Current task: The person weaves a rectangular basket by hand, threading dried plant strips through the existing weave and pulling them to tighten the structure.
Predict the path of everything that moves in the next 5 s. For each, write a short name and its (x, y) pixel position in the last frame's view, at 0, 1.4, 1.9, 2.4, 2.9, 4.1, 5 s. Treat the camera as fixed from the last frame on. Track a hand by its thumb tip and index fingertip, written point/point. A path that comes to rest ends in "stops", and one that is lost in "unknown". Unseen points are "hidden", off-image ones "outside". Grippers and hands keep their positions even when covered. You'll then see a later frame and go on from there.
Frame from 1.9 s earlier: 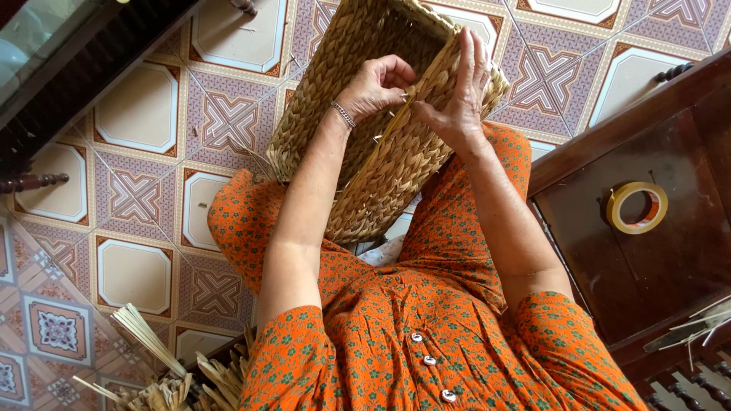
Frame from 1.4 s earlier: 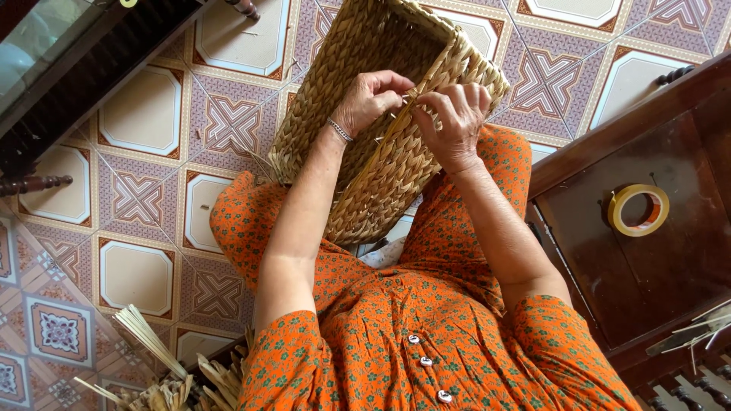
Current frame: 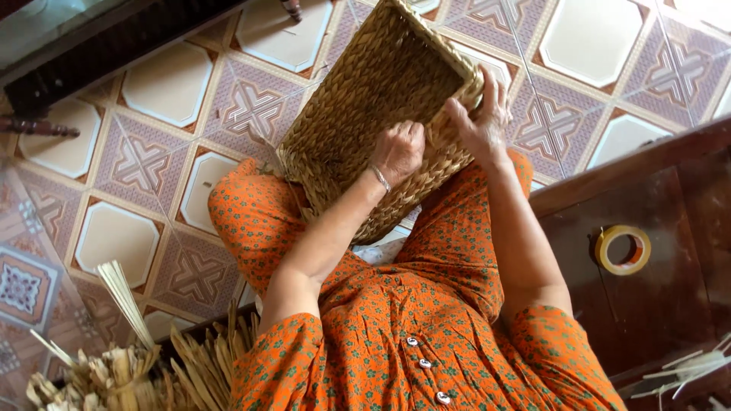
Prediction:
rectangular woven basket: (383, 120) (602, 189) (611, 197) (601, 194) (553, 144) (393, 121) (393, 121)
dried plant strip: hidden hidden hidden (341, 68) (351, 96) (497, 61) (356, 105)
left hand: (417, 128)/(417, 135) (285, 78)/(288, 81) (278, 126)/(266, 111) (339, 65)/(346, 76) (427, 13)/(424, 10) (350, 139)/(352, 135) (341, 97)/(344, 89)
right hand: (447, 101)/(484, 61) (724, 240)/outside (705, 247)/(711, 232) (668, 216)/(662, 211) (591, 126)/(585, 119) outside (361, 115)/(360, 102)

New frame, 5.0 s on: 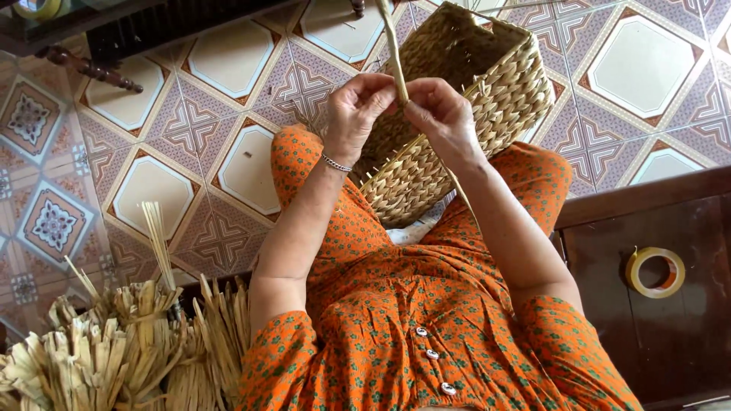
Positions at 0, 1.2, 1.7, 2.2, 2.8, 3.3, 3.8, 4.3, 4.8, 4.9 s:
rectangular woven basket: (445, 112) (445, 112) (445, 112) (445, 112) (445, 112) (445, 112) (445, 112) (433, 120) stops
dried plant strip: (403, 97) (402, 109) (401, 100) (385, 107) (361, 102) (387, 101) (437, 131) outside (578, 183) (577, 183)
thin dried plant strip: hidden hidden hidden hidden (666, 191) (684, 269) stops
left hand: (391, 87)/(394, 79) (384, 113)/(387, 113) (396, 114)/(399, 105) (363, 89)/(362, 97) (304, 85)/(307, 84) (340, 103)/(350, 103) (374, 135)/(385, 140) (418, 98)/(421, 89) (452, 94)/(455, 87) (452, 89)/(452, 88)
right hand: (407, 107)/(407, 95) (418, 115)/(418, 118) (411, 112)/(411, 109) (426, 110)/(423, 119) outside (512, 179)/(503, 172) (576, 122)/(565, 106) outside (507, 106)/(506, 105) (501, 107)/(498, 109)

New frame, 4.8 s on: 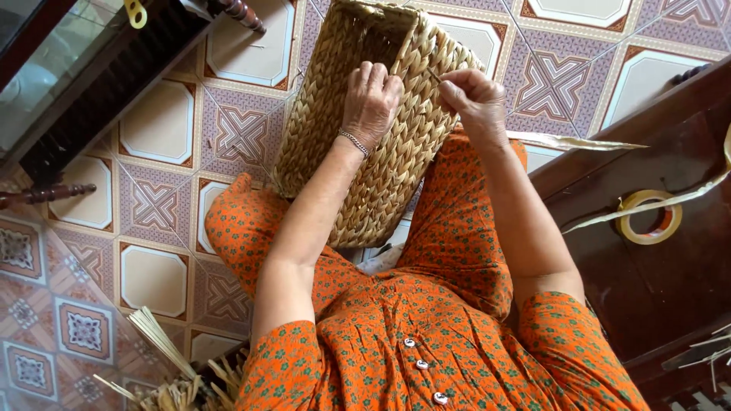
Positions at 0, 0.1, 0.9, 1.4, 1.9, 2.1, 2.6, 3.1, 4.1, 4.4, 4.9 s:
dried plant strip: (537, 139) (536, 139) (469, 130) (456, 134) (453, 126) (403, 90) (402, 88) (403, 86) (398, 92) (396, 92) (417, 97)
left hand: (392, 84)/(392, 78) (390, 80)/(388, 80) (397, 84)/(388, 90) (396, 86)/(395, 77) (390, 88)/(395, 80) (394, 84)/(395, 81) (393, 82)/(397, 77) (391, 83)/(396, 73) (394, 87)/(400, 79) (385, 77)/(389, 74) (368, 63)/(369, 63)
right hand: (444, 84)/(442, 83) (439, 87)/(437, 89) (413, 92)/(414, 100) (405, 91)/(409, 99) (410, 92)/(412, 99) (406, 91)/(407, 100) (405, 83)/(409, 93) (418, 84)/(419, 90) (410, 90)/(411, 104) (410, 100)/(416, 99) (431, 101)/(433, 105)

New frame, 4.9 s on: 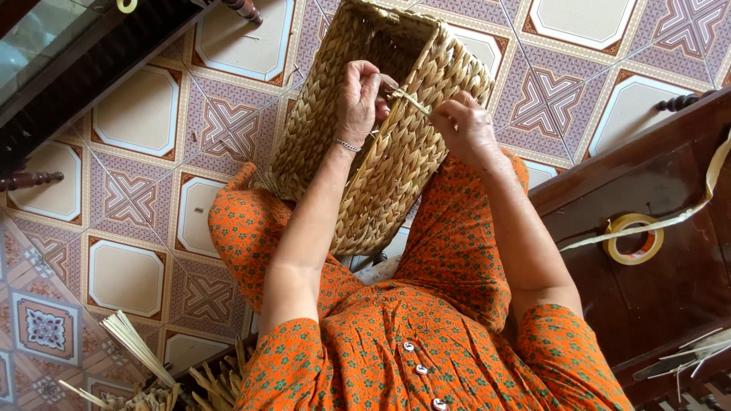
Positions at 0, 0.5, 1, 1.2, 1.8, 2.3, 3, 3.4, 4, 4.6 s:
dried plant strip: (420, 107) (426, 104) (432, 115) (426, 110) (415, 104) (437, 110) (389, 138) (378, 149) (278, 82) (258, 91)
left hand: (374, 72)/(374, 72) (390, 79)/(388, 58) (403, 97)/(406, 86) (396, 95)/(397, 84) (388, 73)/(391, 79) (404, 94)/(402, 86) (412, 103)/(406, 96) (401, 94)/(403, 98) (243, 66)/(252, 64) (217, 71)/(203, 49)
right hand: (434, 112)/(435, 116) (444, 113)/(450, 124) (452, 127)/(457, 134) (443, 126)/(448, 126) (427, 113)/(432, 118) (454, 118)/(461, 119) (402, 158)/(402, 161) (409, 111)/(450, 40) (413, 130)/(456, 49) (405, 115)/(417, 113)

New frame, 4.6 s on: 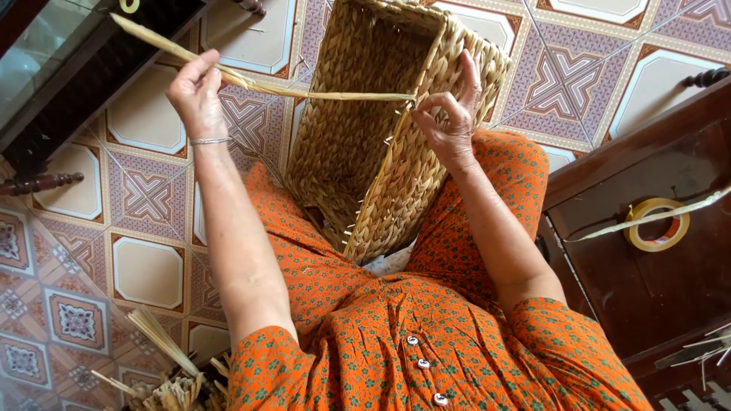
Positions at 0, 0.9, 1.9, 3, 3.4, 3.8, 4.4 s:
dried plant strip: (260, 87) (339, 78) (357, 56) (473, 169) (478, 170) (443, 132) (439, 140)
left hand: (219, 69)/(203, 47) (390, 101)/(387, 87) (400, 96)/(400, 91) (395, 98)/(403, 89) (413, 88)/(409, 91) (404, 102)/(401, 93) (408, 100)/(418, 87)
right hand: (411, 105)/(422, 103) (408, 102)/(422, 105) (412, 102)/(418, 99) (555, 236)/(556, 236) (520, 198)/(525, 172) (435, 133)/(443, 139) (441, 145)/(442, 158)

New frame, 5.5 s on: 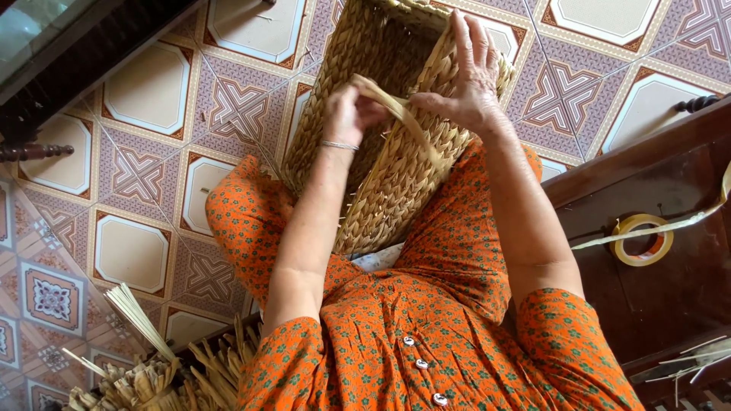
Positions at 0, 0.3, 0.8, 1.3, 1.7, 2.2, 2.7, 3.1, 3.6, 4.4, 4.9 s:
dried plant strip: (394, 106) (324, 75) (273, 62) (287, 71) (352, 71) (368, 58) (366, 59) (377, 50) (445, 169) (439, 149) (444, 155)
left hand: (355, 81)/(370, 87) (305, 58)/(319, 61) (230, 49)/(200, 39) (206, 53)/(211, 49) (386, 90)/(385, 83) (408, 100)/(402, 80) (406, 98)/(404, 87) (407, 95)/(407, 92) (409, 102)/(410, 82) (409, 90)/(402, 94) (411, 96)/(410, 99)
right hand: (414, 107)/(460, 15) (414, 115)/(465, 20) (412, 114)/(471, 23) (414, 108)/(475, 24) (420, 109)/(476, 22) (413, 110)/(474, 26) (418, 104)/(461, 51) (420, 113)/(429, 116) (487, 236)/(495, 239) (429, 148)/(434, 152) (443, 156)/(454, 178)

